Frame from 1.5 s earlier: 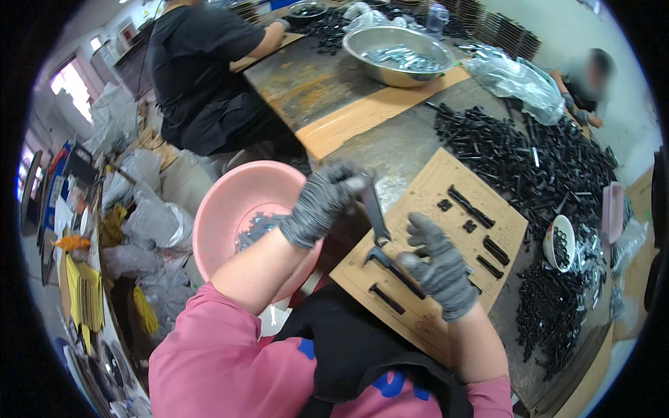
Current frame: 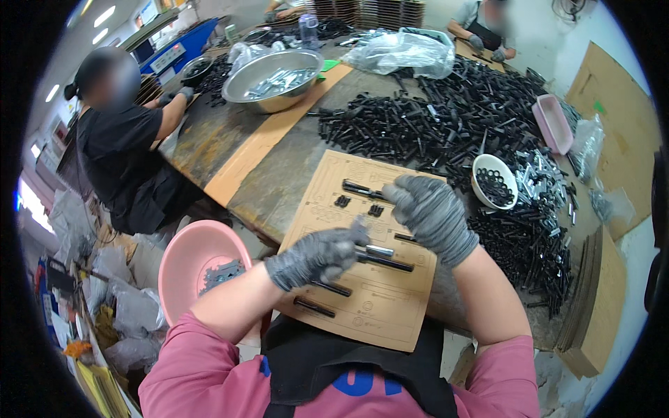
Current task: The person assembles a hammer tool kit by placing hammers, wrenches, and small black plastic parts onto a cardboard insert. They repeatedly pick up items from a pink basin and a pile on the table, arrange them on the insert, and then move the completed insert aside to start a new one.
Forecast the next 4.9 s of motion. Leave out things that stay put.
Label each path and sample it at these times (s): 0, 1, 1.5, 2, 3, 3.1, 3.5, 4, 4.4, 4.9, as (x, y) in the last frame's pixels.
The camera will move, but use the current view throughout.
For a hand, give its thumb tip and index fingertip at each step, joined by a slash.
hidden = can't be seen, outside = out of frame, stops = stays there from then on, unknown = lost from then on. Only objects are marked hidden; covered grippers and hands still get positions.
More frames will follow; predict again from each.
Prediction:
small silver wrench: (358, 228) (330, 171) (329, 172) hidden hidden hidden hidden hidden hidden hidden
bunch of black washers: hidden hidden (489, 180) (454, 173) (353, 158) (359, 155) (361, 162) (359, 172) stops
left hand: (350, 240)/(362, 242) (326, 183)/(320, 177) (332, 184)/(322, 166) (368, 182)/(370, 171) (352, 163)/(358, 154) (354, 161)/(357, 156) (357, 168)/(355, 160) (348, 171)/(349, 162) (350, 174)/(355, 169) (350, 174)/(353, 171)
right hand: (400, 209)/(394, 190) (483, 183)/(490, 181) (484, 176)/(487, 167) (370, 190)/(364, 182) (365, 161)/(360, 159) (368, 160)/(365, 156) (366, 165)/(367, 162) (372, 173)/(369, 168) (367, 178)/(363, 177) (374, 183)/(365, 183)

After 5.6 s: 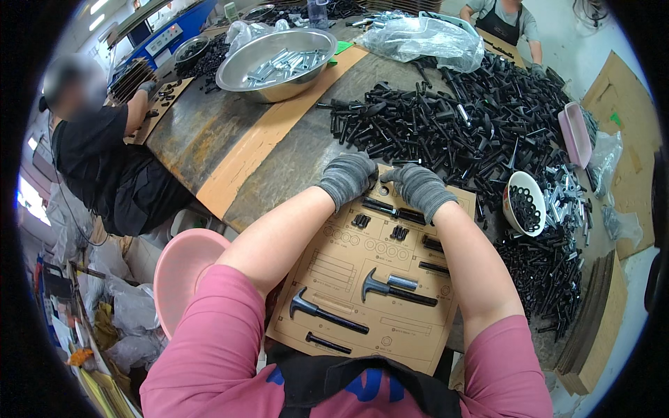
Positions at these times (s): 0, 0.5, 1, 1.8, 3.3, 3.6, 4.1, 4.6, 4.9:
small silver wrench: hidden hidden hidden (339, 186) (238, 165) (218, 156) (205, 136) (195, 125) (200, 122)
bunch of black washers: (379, 186) (378, 182) (375, 182) (381, 186) (265, 161) (245, 148) (227, 130) (218, 118) (219, 117)
cardboard insert with hammers and bolts: (373, 272) (373, 272) (373, 272) (378, 273) (265, 237) (245, 219) (226, 188) (215, 169) (205, 172)
empty printed cardboard insert: hidden hidden hidden hidden (333, 324) (333, 324) (333, 324) (356, 290) (366, 294)
left hand: (367, 181)/(369, 179) (367, 182)/(369, 178) (365, 178)/(365, 172) (262, 297)/(261, 287) (217, 280)/(215, 265) (213, 277)/(223, 263) (190, 240)/(202, 225) (178, 219)/(184, 214) (188, 242)/(182, 235)
right hand: (408, 190)/(383, 179) (406, 192)/(387, 187) (465, 175)/(459, 165) (463, 295)/(465, 279) (348, 274)/(336, 258) (306, 250)/(295, 232) (358, 247)/(350, 228) (462, 287)/(468, 265) (463, 312)/(469, 294)

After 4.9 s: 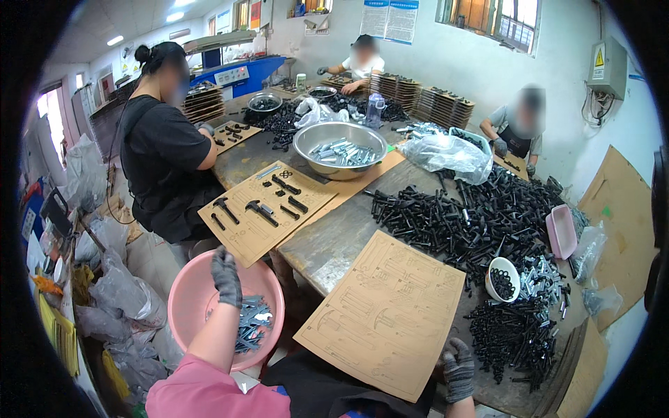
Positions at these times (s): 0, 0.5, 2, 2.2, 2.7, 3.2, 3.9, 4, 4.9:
empty printed cardboard insert: (384, 312) (398, 318) (396, 313) (398, 314) (409, 319) (408, 322) (395, 316) stops
handful of black bolts: hidden hidden hidden hidden hidden (451, 263) (454, 261) (454, 261) (471, 275)
left hand: (232, 255)/(229, 248) (333, 303)/(327, 294) (380, 303)/(386, 284) (374, 297)/(383, 280) (454, 266)/(454, 252) (447, 264)/(448, 253) (460, 258)/(450, 256) (459, 258)/(449, 256) (461, 274)/(465, 273)
right hand: (446, 354)/(452, 341) (429, 359)/(437, 345) (441, 353)/(449, 344) (437, 352)/(444, 343) (433, 352)/(439, 344) stops

